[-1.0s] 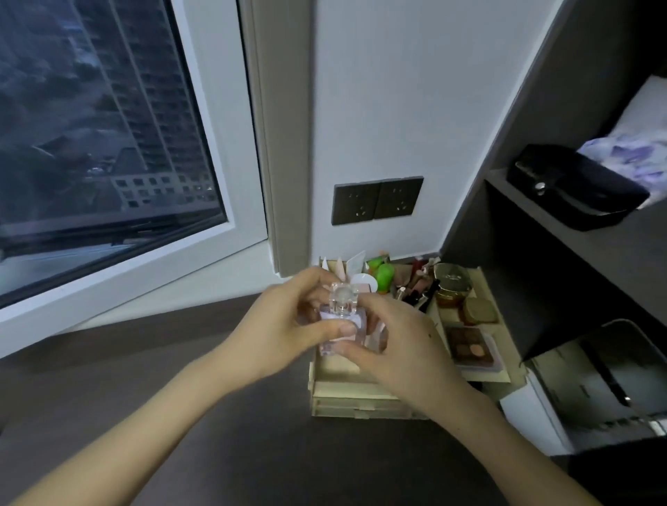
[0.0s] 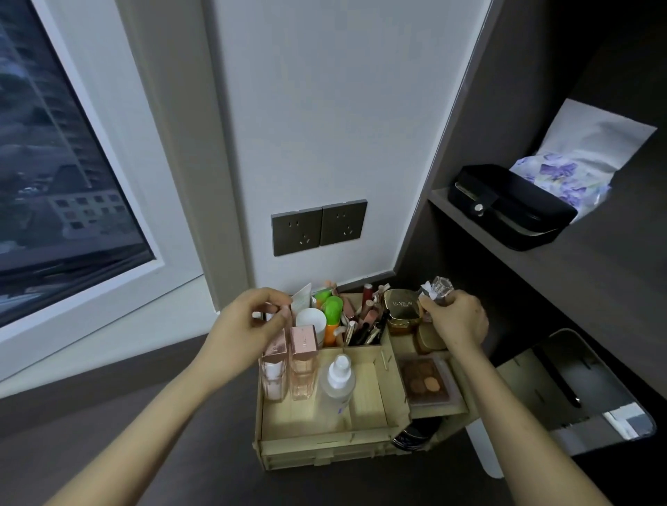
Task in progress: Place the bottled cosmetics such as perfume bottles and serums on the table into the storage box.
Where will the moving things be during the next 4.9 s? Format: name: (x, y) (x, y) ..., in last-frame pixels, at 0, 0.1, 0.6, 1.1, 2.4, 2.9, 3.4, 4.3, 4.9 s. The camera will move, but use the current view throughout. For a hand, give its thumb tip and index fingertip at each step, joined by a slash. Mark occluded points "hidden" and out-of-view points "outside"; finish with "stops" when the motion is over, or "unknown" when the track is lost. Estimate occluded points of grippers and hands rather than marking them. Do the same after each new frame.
left hand: (285, 309)/(296, 306) (285, 311)/(293, 311) (275, 314)/(285, 314) (282, 292)/(292, 293) (354, 302)/(360, 296) (353, 301)/(361, 289) (352, 306)/(365, 286) (360, 293)/(367, 284) (361, 296)/(363, 284)
right hand: (421, 293)/(436, 305) (423, 298)/(434, 308) (425, 311)/(433, 319) (329, 350)/(350, 338) (369, 327)/(363, 289) (360, 319)/(363, 302) (353, 333)/(363, 313) (379, 285)/(371, 282) (377, 284)/(375, 277)

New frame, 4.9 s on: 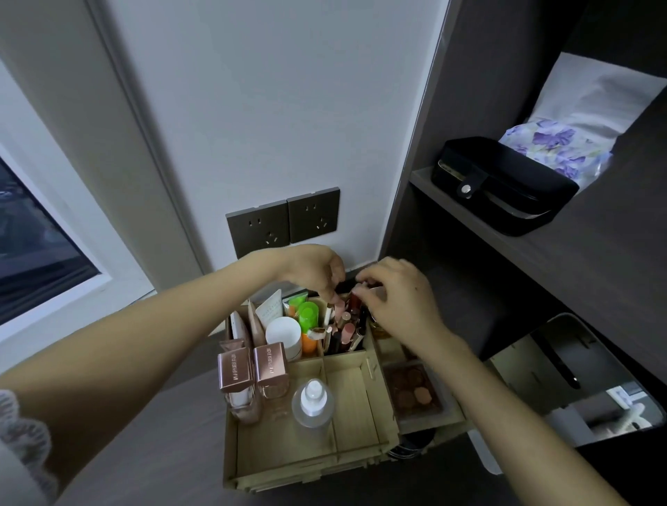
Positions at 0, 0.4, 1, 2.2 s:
left hand: (338, 300)/(342, 284) (312, 272)/(333, 281) (322, 282)/(332, 280) (344, 307)/(343, 299)
right hand: (355, 286)/(353, 277) (306, 363)/(330, 344) (332, 275)/(337, 275) (347, 321)/(357, 322)

